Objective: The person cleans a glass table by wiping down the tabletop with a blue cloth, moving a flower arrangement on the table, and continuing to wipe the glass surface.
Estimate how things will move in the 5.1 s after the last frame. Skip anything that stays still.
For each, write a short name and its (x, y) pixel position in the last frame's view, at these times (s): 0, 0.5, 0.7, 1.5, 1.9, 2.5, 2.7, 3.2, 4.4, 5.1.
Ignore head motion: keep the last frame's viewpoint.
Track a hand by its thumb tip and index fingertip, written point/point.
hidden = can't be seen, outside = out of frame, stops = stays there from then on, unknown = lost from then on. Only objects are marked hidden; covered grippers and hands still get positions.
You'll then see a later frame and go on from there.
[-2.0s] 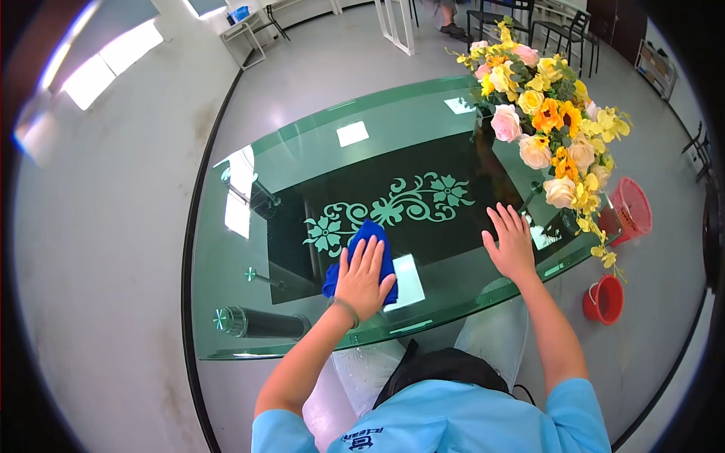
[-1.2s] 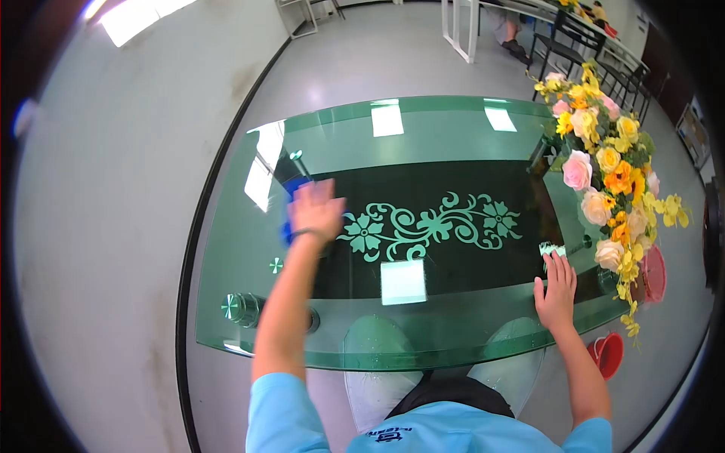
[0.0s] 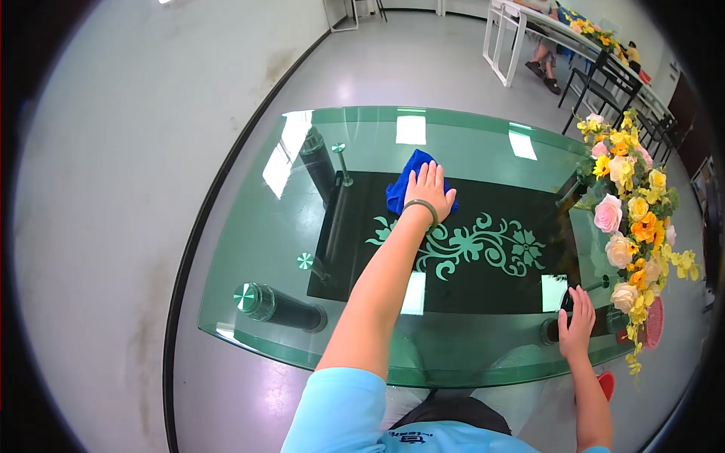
blue cleaning cloth: (419, 185) (243, 211) (236, 221) (553, 236) (492, 193) (222, 275) (218, 303) (259, 334) (431, 361) (496, 365)
left hand: (445, 190)/(429, 165) (261, 194)/(246, 188) (248, 197)/(230, 195) (572, 258)/(571, 229) (520, 206)/(509, 180) (244, 262)/(229, 249) (240, 294)/(224, 279) (278, 339)/(259, 314) (456, 379)/(452, 340) (506, 384)/(520, 360)

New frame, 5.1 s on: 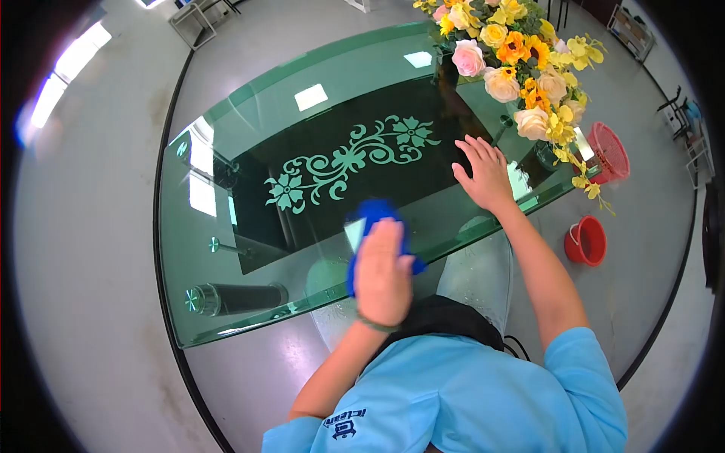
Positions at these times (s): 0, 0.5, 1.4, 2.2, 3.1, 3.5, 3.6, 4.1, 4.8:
blue cleaning cloth: (381, 245) (280, 266) (193, 305) (179, 236) (311, 103) (201, 159) (175, 197) (216, 142) (411, 72)
left hand: (410, 260)/(402, 228) (307, 272)/(272, 250) (200, 289)/(178, 287) (192, 224)/(174, 223) (332, 98)/(311, 84) (214, 150)/(199, 150) (188, 182)/(173, 185) (231, 125)/(211, 128) (434, 78)/(423, 60)
right hand: (457, 167)/(460, 142) (457, 168)/(461, 142) (438, 156)/(442, 128) (417, 153)/(420, 125) (415, 155)/(419, 125) stops

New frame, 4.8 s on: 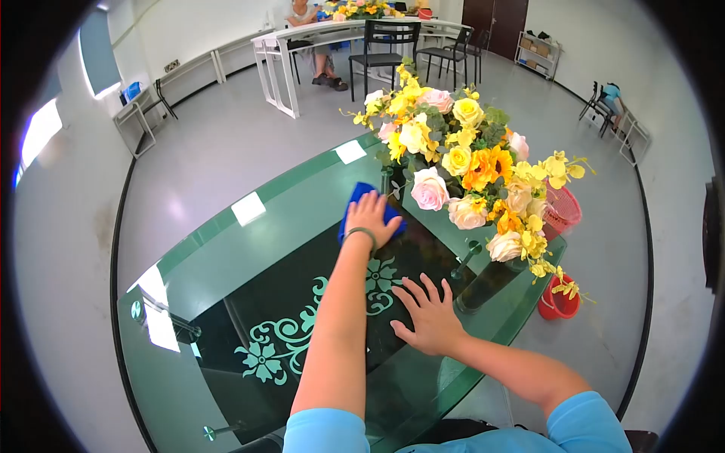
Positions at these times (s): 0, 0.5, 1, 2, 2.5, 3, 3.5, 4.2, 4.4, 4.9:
blue cleaning cloth: (368, 215) (162, 381) (224, 394) (454, 369) (522, 310) (548, 240) (537, 278) (489, 399) (523, 334) outside
left hand: (395, 219)/(378, 196) (175, 371)/(156, 364) unknown

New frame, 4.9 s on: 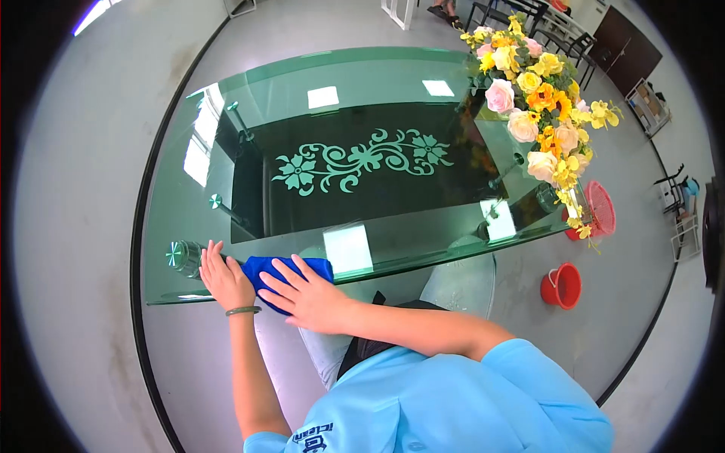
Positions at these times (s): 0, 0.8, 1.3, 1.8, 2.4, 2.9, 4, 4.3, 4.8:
blue cleaning cloth: (285, 280) (307, 250) (474, 141) (352, 193) (265, 259) (240, 261) (194, 209) (295, 160) (224, 212)
left hand: (228, 259)/(219, 244) (225, 262)/(218, 244) (226, 261)/(222, 241) (226, 262)/(222, 240) (224, 260)/(214, 242) (298, 245)/(279, 217) (208, 186)/(184, 178) (317, 151)/(296, 127) (245, 196)/(224, 173)
right hand: (295, 317)/(269, 287) (304, 263)/(289, 234) (455, 137)/(465, 121) (346, 201)/(335, 178) (261, 276)/(244, 246) (432, 200)/(432, 176) (483, 201)/(491, 181) (484, 200)/(493, 182) (481, 195)/(488, 174)

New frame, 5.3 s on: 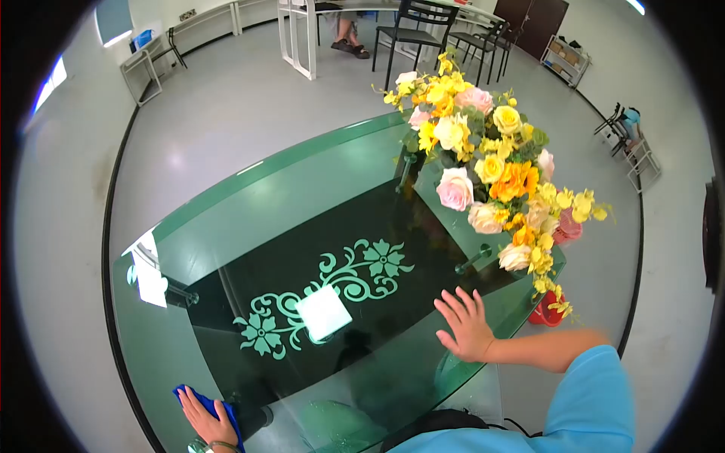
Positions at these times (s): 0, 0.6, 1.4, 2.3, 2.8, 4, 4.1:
blue cleaning cloth: (211, 417) (202, 405) (196, 401) (204, 265) (135, 323) (248, 232) (206, 242)
left hand: (213, 404)/(184, 387) (211, 395)/(181, 375) (212, 395)/(182, 375) (220, 259)/(204, 239) (134, 300)/(121, 302) (269, 232)/(263, 204) (224, 237)/(212, 212)
right hand: (439, 336)/(439, 303) (444, 331)/(437, 300) (310, 277)/(329, 257) unknown

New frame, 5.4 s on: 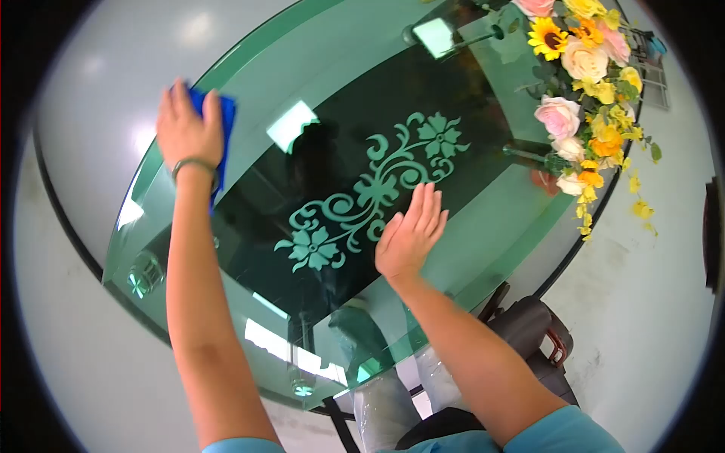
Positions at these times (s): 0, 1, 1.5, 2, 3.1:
blue cleaning cloth: (207, 138) (251, 361) (251, 363) (213, 355) (144, 309)
left hand: (212, 96)/(180, 79) (261, 350)/(228, 344) (263, 351)/(228, 345) (232, 353)/(210, 336) (157, 315)/(146, 289)
right hand: (397, 216)/(423, 185) (400, 207)/(421, 182) (338, 362)/(345, 343) (316, 360)/(336, 353) (318, 359)/(340, 348)

